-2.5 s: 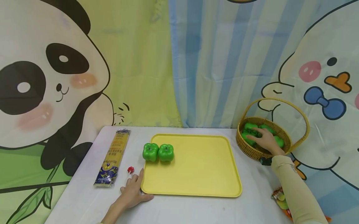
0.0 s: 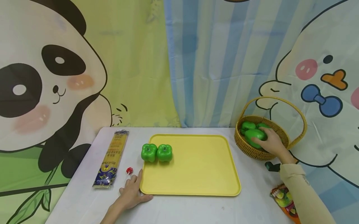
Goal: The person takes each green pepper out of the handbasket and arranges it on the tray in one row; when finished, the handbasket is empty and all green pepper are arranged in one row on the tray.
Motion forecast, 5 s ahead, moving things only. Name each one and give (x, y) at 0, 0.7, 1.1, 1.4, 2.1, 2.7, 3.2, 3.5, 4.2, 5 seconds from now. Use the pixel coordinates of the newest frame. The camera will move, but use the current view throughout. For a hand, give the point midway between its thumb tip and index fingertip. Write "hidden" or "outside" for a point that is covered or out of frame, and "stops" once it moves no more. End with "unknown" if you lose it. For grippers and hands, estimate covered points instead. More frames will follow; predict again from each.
green bell pepper: (255, 138) (251, 137) (247, 138) (240, 139) (220, 150) (215, 151) (206, 151) (199, 151) (190, 151) (180, 151)
right hand: (256, 132) (252, 131) (246, 133) (236, 136) (215, 148) (208, 150) (200, 151) (194, 152) (184, 152) (174, 153)

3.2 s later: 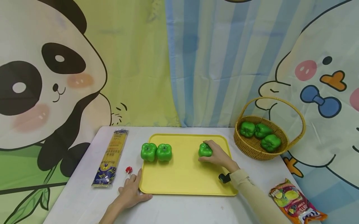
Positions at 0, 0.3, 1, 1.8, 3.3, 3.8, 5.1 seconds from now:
green bell pepper: (205, 151) (199, 151) (189, 151) (180, 151) stops
right hand: (200, 151) (193, 152) (184, 152) (174, 152) (194, 149) (216, 146) (266, 141)

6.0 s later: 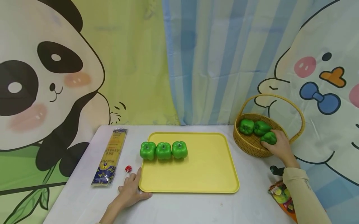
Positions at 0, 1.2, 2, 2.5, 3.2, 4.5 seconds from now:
green bell pepper: (269, 138) (267, 136) (267, 134) (267, 134) (266, 131) (244, 136)
right hand: (267, 137) (266, 136) (268, 134) (269, 133) (266, 131) (245, 135)

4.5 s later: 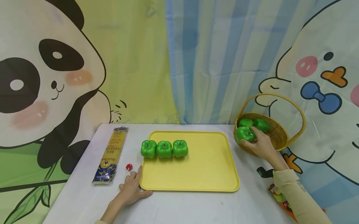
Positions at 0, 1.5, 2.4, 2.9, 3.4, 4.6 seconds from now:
green bell pepper: (245, 135) (210, 148) (207, 149) (202, 149) (197, 148) (196, 149)
right hand: (245, 134) (208, 149) (204, 149) (199, 148) (194, 149) (195, 149)

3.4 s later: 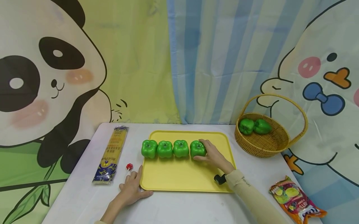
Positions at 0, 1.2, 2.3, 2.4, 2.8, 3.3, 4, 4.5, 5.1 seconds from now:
right hand: (195, 149) (196, 150) (223, 147) (227, 144) (242, 133) (251, 123) (248, 119) (247, 120) (246, 121)

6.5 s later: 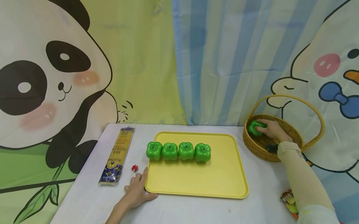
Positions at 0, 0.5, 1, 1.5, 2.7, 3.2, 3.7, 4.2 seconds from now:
green bell pepper: (256, 128) (260, 127) (256, 131) (243, 139) (220, 154) stops
right hand: (256, 125) (260, 123) (257, 127) (243, 135) (217, 148) stops

